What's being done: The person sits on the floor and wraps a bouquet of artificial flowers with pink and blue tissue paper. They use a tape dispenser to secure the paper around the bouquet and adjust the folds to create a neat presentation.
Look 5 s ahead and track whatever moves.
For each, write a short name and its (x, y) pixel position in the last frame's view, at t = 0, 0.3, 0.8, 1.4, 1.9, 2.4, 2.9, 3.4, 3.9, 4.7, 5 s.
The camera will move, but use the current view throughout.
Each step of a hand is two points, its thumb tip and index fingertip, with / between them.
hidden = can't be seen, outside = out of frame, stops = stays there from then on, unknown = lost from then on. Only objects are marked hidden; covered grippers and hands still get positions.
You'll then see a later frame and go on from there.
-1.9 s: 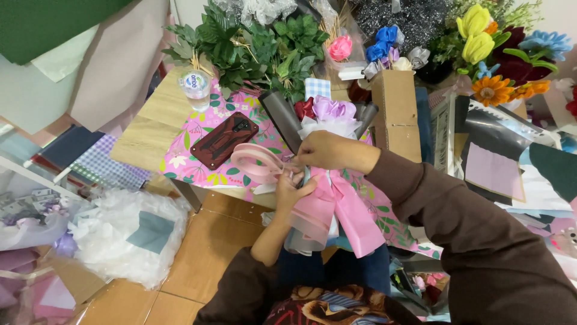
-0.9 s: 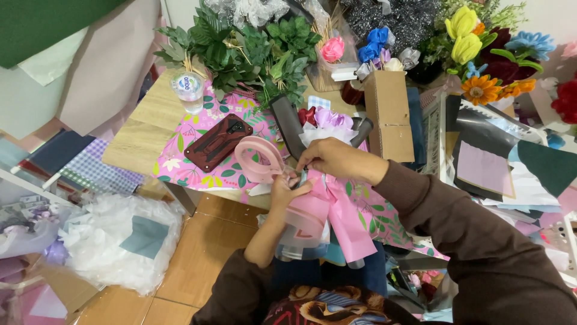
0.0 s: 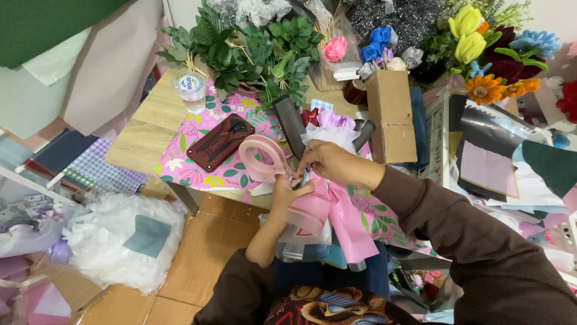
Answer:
artificial flower bouquet wrapped in pink and black paper: (325, 176) (324, 176) (329, 178) (328, 169) (314, 160) (353, 201) (360, 216) (364, 219) (354, 223) (353, 225) (356, 221)
pink tape dispenser: (265, 160) (265, 159) (266, 158) (261, 157) (242, 151) (313, 159) (345, 154) (356, 154) (354, 167) (351, 171) (350, 165)
left hand: (311, 186)/(295, 178) (312, 186)/(297, 178) (315, 189)/(300, 178) (320, 179)/(301, 166) (300, 172)/(280, 155) (337, 214)/(329, 191) (346, 223)/(338, 181) (357, 228)/(345, 206) (337, 220)/(334, 212) (336, 225)/(338, 212) (344, 227)/(340, 202)
right hand: (313, 166)/(300, 172) (318, 165)/(298, 172) (315, 171)/(305, 168) (288, 161)/(291, 159) (270, 154)/(273, 153) (338, 148)/(302, 147) (352, 140)/(346, 144) (357, 140)/(358, 146) (346, 153)/(357, 159) (363, 145)/(348, 153) (358, 143)/(344, 149)

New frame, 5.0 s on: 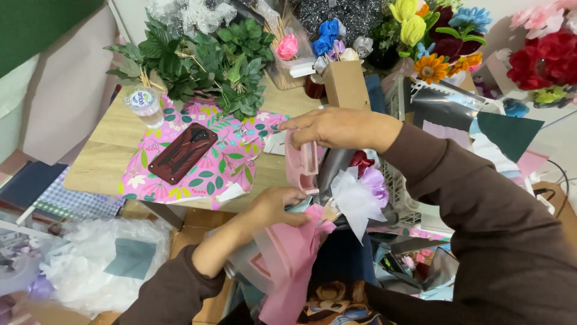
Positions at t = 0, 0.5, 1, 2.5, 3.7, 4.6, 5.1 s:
artificial flower bouquet wrapped in pink and black paper: (323, 215) (328, 209) (323, 209) (319, 220) (359, 175) (370, 180) (371, 177)
pink tape dispenser: (302, 161) (301, 158) (299, 160) (277, 156) (266, 153) stops
left hand: (310, 222)/(307, 198) (314, 218)/(327, 189) (307, 219)/(325, 202) (310, 230)/(324, 214) (345, 186)/(348, 163) (355, 174)/(352, 172) (356, 168)/(351, 172)
right hand: (310, 138)/(297, 146) (307, 139)/(293, 145) (279, 134)/(290, 145) (295, 149)/(281, 142) (349, 181)/(349, 183) (358, 181)/(360, 182) (360, 182)/(361, 185)

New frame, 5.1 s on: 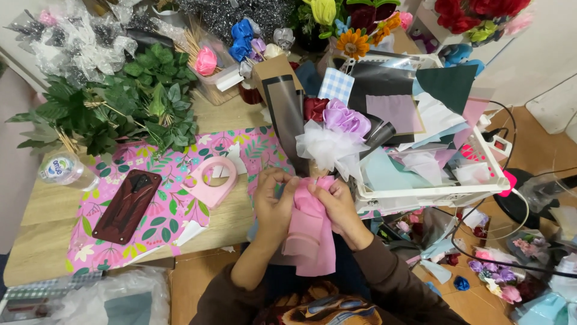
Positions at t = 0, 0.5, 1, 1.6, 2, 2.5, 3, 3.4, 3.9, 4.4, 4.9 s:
artificial flower bouquet wrapped in pink and black paper: (316, 179) (317, 181) (321, 181) (324, 180) (320, 181) (318, 187) (319, 189) (321, 186) (322, 184) (316, 186) (301, 185)
left hand: (294, 177)/(291, 181) (298, 178)/(296, 179) (302, 180)/(299, 183) (304, 182)/(304, 183) (300, 177)/(299, 180) (303, 186)/(299, 190) (301, 185)/(299, 189) (296, 184)/(292, 186) (294, 178)/(294, 181) (294, 189)/(290, 181) (290, 196)/(285, 195)
right hand: (309, 185)/(312, 186) (313, 192)/(316, 193) (310, 183)/(315, 186) (321, 174)/(319, 183) (319, 174)/(317, 185) (313, 180)/(312, 188) (297, 195)/(303, 187) (301, 191)/(308, 183) (305, 192)/(311, 185) (304, 202)/(308, 189) (299, 196)/(300, 191)

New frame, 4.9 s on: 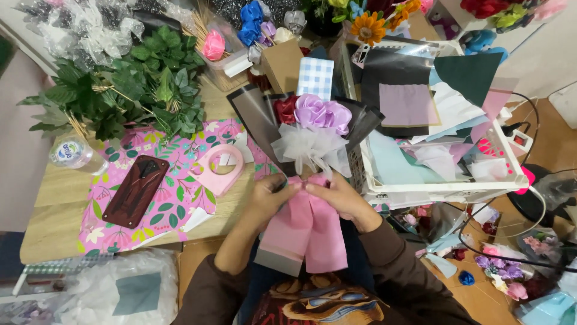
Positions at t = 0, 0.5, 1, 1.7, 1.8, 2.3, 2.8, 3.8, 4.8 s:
artificial flower bouquet wrapped in pink and black paper: (308, 176) (302, 174) (271, 159) (238, 142) (233, 139) (236, 143) (243, 140) (272, 172) (280, 167)
left hand: (298, 187)/(292, 186) (308, 184)/(297, 173) (292, 166)/(274, 164) (257, 139)/(242, 138) (250, 136)/(254, 144) (255, 139)/(248, 142) (266, 149)/(253, 150) (286, 174)/(277, 170) (231, 190)/(224, 185)
right hand: (307, 187)/(308, 183) (315, 189)/(315, 182) (316, 172)/(321, 144) (310, 216)/(320, 236) (299, 221)/(291, 228) (331, 186)/(331, 186) (330, 204)/(332, 187) (330, 198)/(335, 191) (287, 167)/(288, 177)

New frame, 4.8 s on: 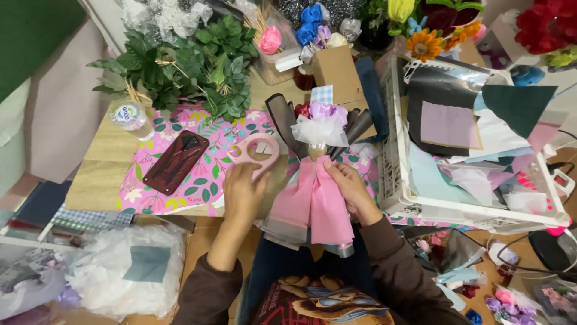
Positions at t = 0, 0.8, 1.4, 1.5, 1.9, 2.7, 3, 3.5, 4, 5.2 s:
artificial flower bouquet wrapped in pink and black paper: (316, 161) (304, 161) (304, 161) (304, 161) (304, 161) (304, 161) (304, 161) (304, 161) (305, 159) (288, 162)
pink tape dispenser: (256, 153) (249, 156) (277, 167) (293, 168) (323, 161) (338, 149) (343, 148) (345, 154) (351, 151) (344, 155)
left hand: (267, 174)/(261, 168) (271, 167)/(262, 163) (279, 183)/(281, 182) (296, 187)/(295, 181) (273, 154)/(278, 158) (301, 143)/(296, 148) (290, 145)/(286, 150) (279, 162)/(279, 166) (287, 166)/(285, 169) (291, 170)/(293, 166)
right hand: (324, 161)/(323, 171) (336, 175)/(339, 155) (309, 177)/(311, 142) (322, 170)/(322, 144) (351, 164)/(350, 142) (361, 158)/(358, 139) (370, 152)/(365, 138) (366, 164)/(358, 152) (374, 162)/(361, 151) (363, 173)/(351, 161)

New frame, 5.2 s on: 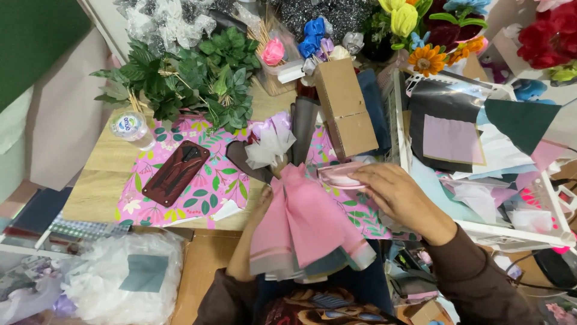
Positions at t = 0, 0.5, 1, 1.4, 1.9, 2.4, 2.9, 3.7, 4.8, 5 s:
artificial flower bouquet wrapped in pink and black paper: (287, 173) (292, 183) (281, 191) (282, 202) (280, 206) (278, 206) (272, 211) (261, 199) (245, 191) (248, 193)
pink tape dispenser: (343, 176) (345, 174) (347, 181) (350, 190) (352, 184) (350, 178) (343, 181) (326, 182) (313, 170) (311, 169)
left hand: (291, 181)/(292, 176) (292, 186)/(287, 187) (282, 205)/(273, 196) (283, 220)/(279, 204) (280, 223)/(276, 203) (279, 215)/(275, 198) (272, 222)/(279, 205) (264, 213)/(263, 211) (240, 204)/(234, 189) (244, 204)/(238, 194)
right hand: (362, 190)/(351, 177) (353, 191)/(344, 183) (370, 197)/(355, 185) (377, 192)/(364, 181) (383, 174)/(374, 163) (380, 169)/(374, 156) (374, 166)/(366, 155) (354, 171)/(347, 159) (309, 198)/(310, 176) (308, 195)/(307, 180)

